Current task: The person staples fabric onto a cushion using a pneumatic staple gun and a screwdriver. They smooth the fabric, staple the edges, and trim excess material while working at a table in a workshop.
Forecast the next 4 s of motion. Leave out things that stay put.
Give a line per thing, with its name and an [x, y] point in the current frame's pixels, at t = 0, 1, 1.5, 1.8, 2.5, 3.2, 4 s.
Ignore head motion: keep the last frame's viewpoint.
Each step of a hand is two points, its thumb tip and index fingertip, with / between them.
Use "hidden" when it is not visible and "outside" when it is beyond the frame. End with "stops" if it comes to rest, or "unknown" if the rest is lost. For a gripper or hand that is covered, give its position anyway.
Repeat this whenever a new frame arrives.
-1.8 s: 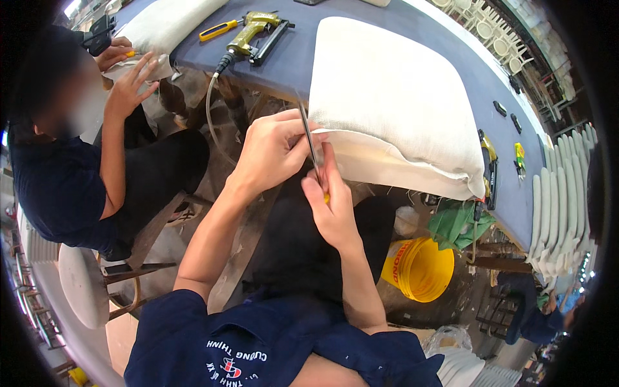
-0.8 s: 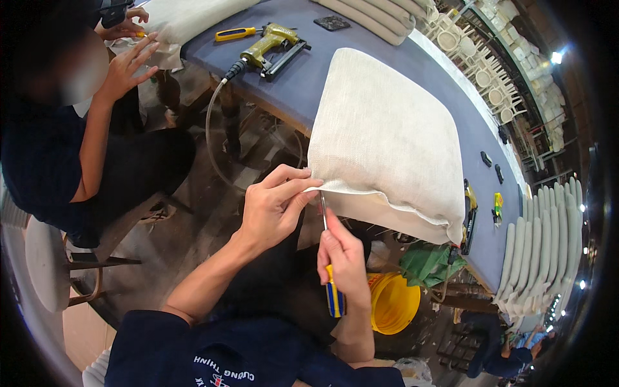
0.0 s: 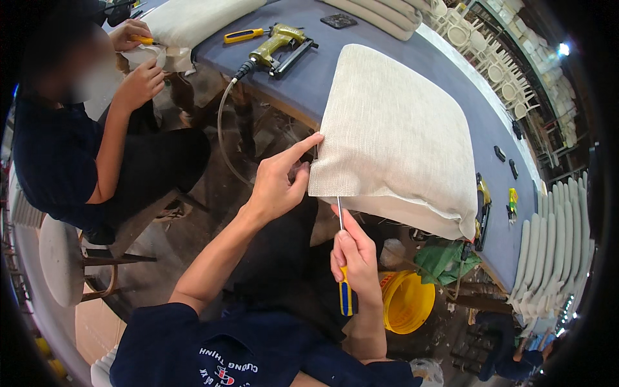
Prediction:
yellow and blue handled screwdriver: [343, 258] [336, 257] [334, 258] [370, 285] [497, 229] stops
left hand: [298, 169]/[316, 140] [307, 182]/[319, 134] [300, 181]/[317, 135] [314, 187]/[325, 139] [302, 246]/[317, 219] [326, 220]/[327, 212] [324, 229]/[324, 224]
right hand: [341, 234]/[332, 206] [335, 222]/[327, 196] [333, 227]/[326, 202] [367, 275]/[364, 255] [495, 232]/[503, 226] [331, 227]/[332, 214] [320, 236]/[322, 224]

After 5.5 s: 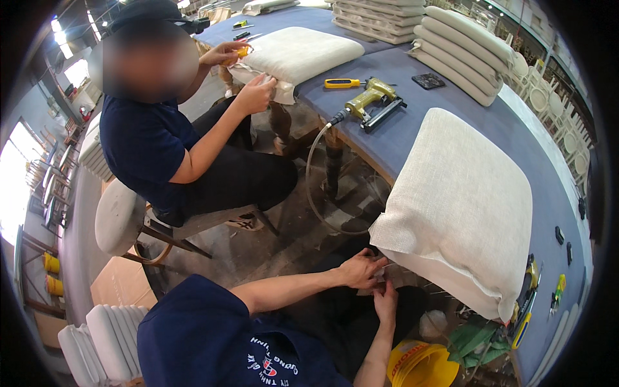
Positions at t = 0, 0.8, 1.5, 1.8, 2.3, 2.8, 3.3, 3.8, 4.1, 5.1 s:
left hand: [375, 277]/[386, 262] [371, 278]/[379, 274] [370, 282]/[378, 277] [369, 283]/[376, 277] [370, 281]/[377, 276] [372, 287]/[375, 280] [369, 283]/[373, 276] stops

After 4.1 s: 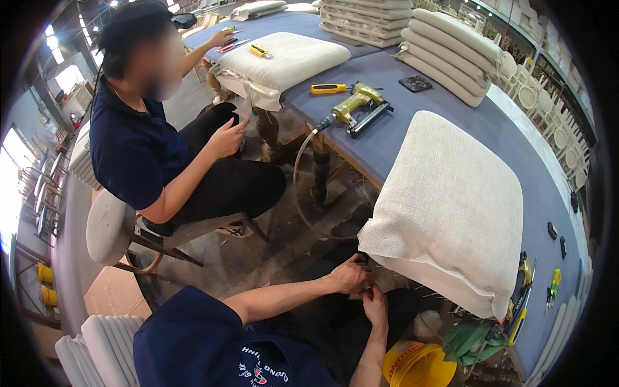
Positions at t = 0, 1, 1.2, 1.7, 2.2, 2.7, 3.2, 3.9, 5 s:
right hand: [362, 292]/[368, 282] [363, 290]/[369, 281] [363, 290]/[369, 280] [363, 292]/[369, 282] [363, 293]/[369, 283] [363, 292]/[370, 281] [367, 290]/[371, 283] [372, 286]/[372, 284] [384, 282]/[386, 280]

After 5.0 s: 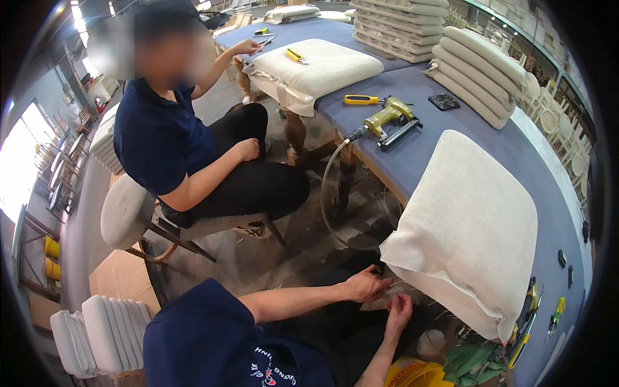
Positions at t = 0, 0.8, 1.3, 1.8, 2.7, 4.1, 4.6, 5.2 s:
small white fabric scrap: [394, 292] [392, 295] [393, 291] [392, 291] [392, 293] hidden [418, 361] hidden
left hand: [381, 291]/[388, 284] [381, 297]/[392, 293] [382, 294]/[388, 289] [381, 294]/[387, 287] [381, 295]/[392, 285] [362, 294]/[364, 283] [347, 285]/[354, 280] [358, 296]/[363, 289]
right hand: [395, 295]/[398, 294] [385, 298]/[390, 292] [389, 297]/[389, 294] [387, 296]/[391, 296] [390, 295]/[393, 292] [374, 288]/[375, 285] [413, 367]/[422, 364] [483, 340]/[484, 342]

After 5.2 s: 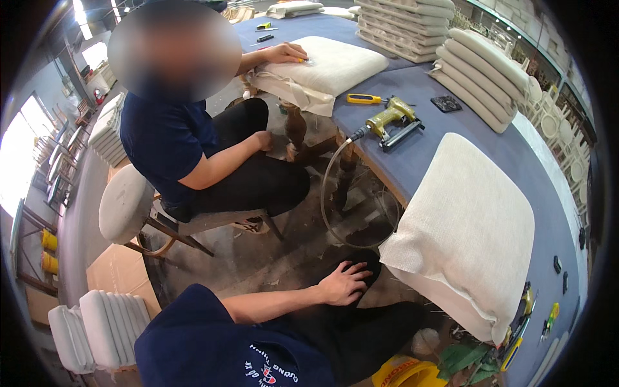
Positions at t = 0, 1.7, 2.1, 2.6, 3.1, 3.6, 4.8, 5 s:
cream fabric-covered seat cushion: [466, 232] [466, 232] [454, 224] [462, 232] stops
left hand: [358, 295]/[362, 288] [419, 140]/[427, 58] [506, 203]/[508, 183] [516, 203]/[515, 187] stops

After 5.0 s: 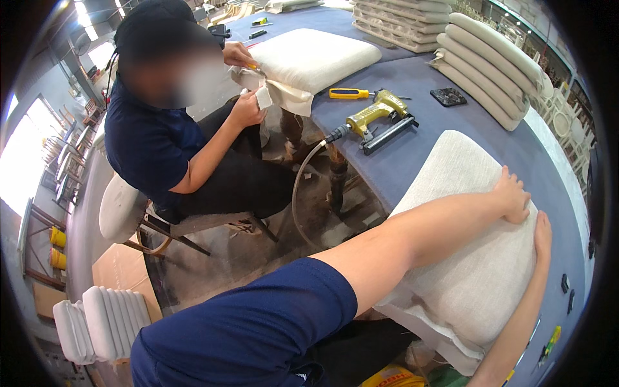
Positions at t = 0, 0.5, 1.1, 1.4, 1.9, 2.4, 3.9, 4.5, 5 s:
left hand: [525, 214]/[524, 196] [526, 216]/[525, 196] [526, 214]/[524, 196] [530, 220]/[530, 199] [525, 215]/[526, 197] [502, 247]/[509, 221] [389, 306]/[396, 315] [384, 321]/[398, 313] [399, 379]/[398, 382]

